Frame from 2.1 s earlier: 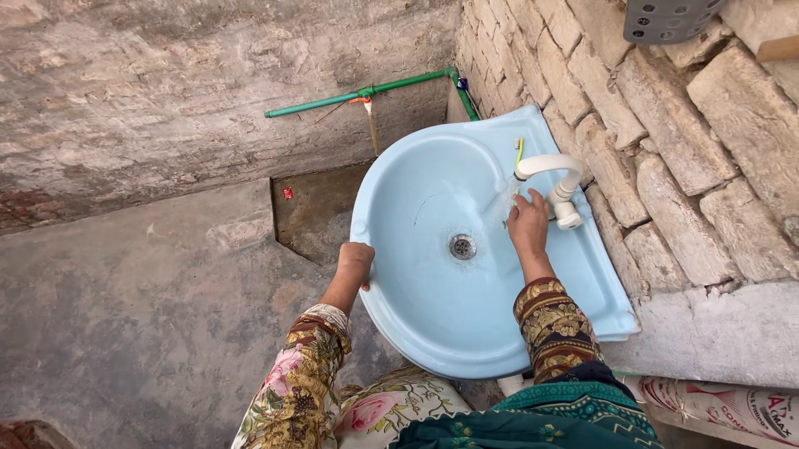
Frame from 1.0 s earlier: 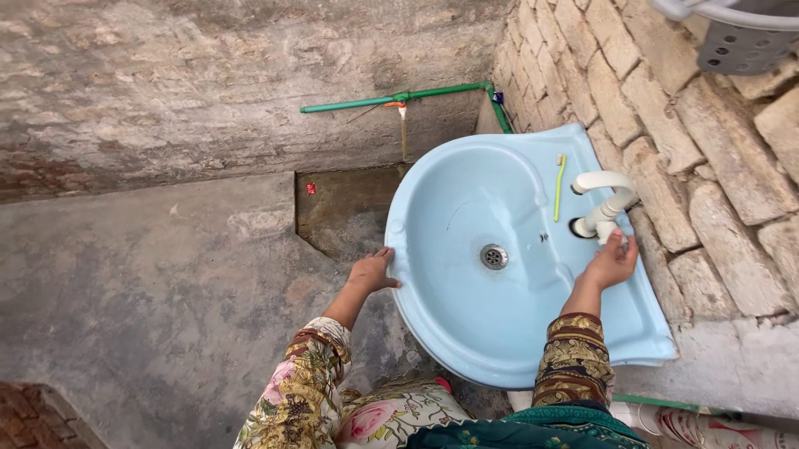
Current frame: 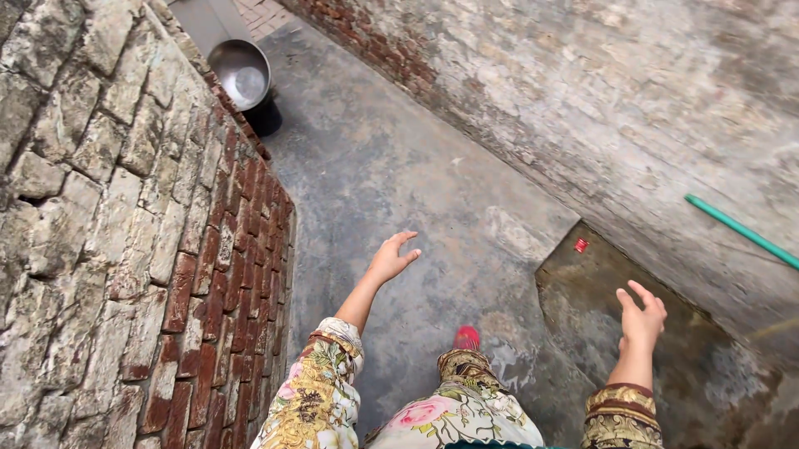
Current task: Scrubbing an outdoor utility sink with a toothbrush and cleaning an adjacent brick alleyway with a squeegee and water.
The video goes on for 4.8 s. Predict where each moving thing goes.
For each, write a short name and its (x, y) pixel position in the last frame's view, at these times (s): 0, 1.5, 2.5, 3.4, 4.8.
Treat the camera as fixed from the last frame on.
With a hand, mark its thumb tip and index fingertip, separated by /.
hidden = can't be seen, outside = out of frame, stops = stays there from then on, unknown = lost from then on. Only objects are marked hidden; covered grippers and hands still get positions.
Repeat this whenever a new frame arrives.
left hand: (420, 254)/(415, 235) outside/(237, 8) outside outside outside
right hand: (619, 291)/(634, 282) (357, 16)/(364, 12) outside outside outside

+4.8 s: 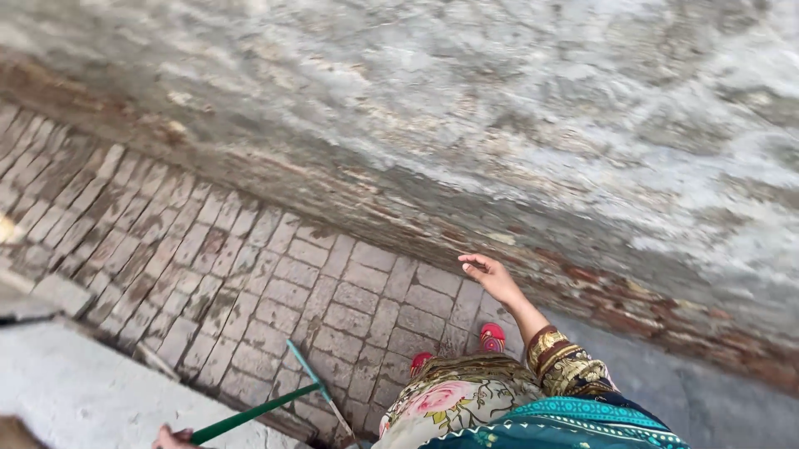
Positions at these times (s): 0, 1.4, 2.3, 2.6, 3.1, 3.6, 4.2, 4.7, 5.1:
green long-handled floor squeegee: (256, 412) outside outside outside hidden hidden hidden hidden hidden
left hand: (177, 421)/(175, 434) outside unknown
right hand: (464, 269)/(458, 260) outside outside outside unknown

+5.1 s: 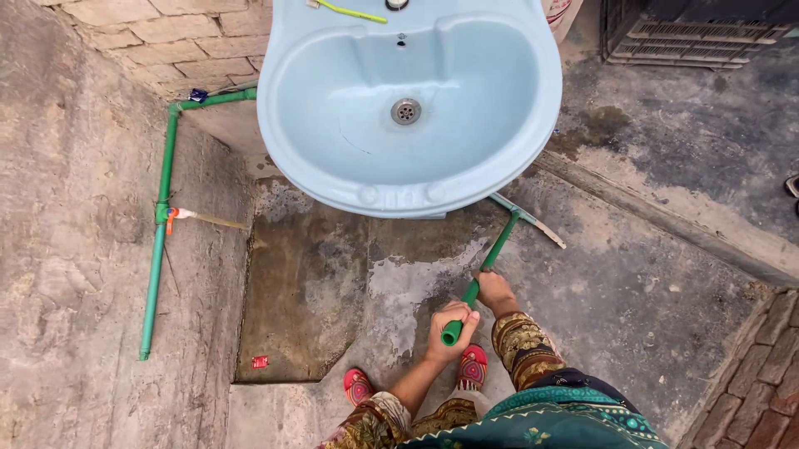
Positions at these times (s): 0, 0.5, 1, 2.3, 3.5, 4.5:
green long-handled floor squeegee: (481, 277) (380, 318) (274, 283) (416, 388) (212, 323) (261, 242)
left hand: (476, 314)/(462, 326) (346, 358)/(331, 366) (238, 274)/(219, 281) (390, 394)/(366, 392) (185, 317)/(157, 326) (219, 223)/(209, 247)
right hand: (476, 290)/(474, 278) (388, 328)/(389, 317) (289, 273)/(297, 265) (422, 362)/(432, 353) (249, 310)/(258, 305) (296, 252)/(301, 244)

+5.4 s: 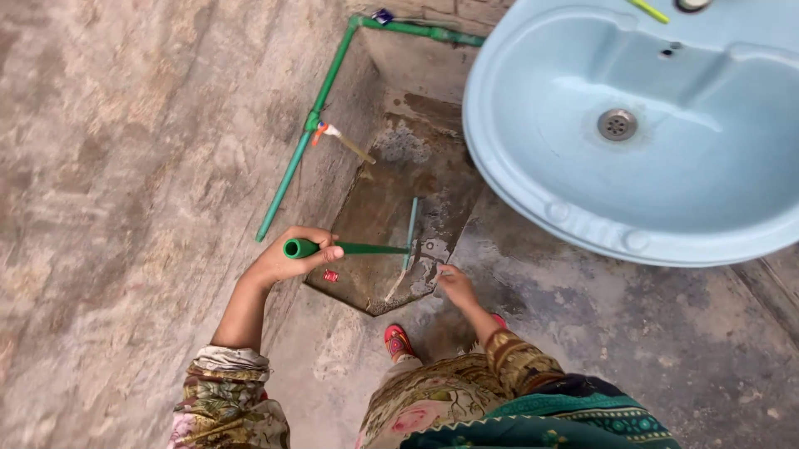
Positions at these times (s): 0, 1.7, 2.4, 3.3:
green long-handled floor squeegee: (360, 248) (91, 396) (164, 392) (164, 392)
left hand: (339, 249)/(311, 258) (93, 351)/(74, 375) (385, 328)/(385, 318) (485, 183)/(470, 166)
right hand: (433, 276)/(434, 267) (361, 273)/(362, 273) (506, 341)/(503, 331) outside

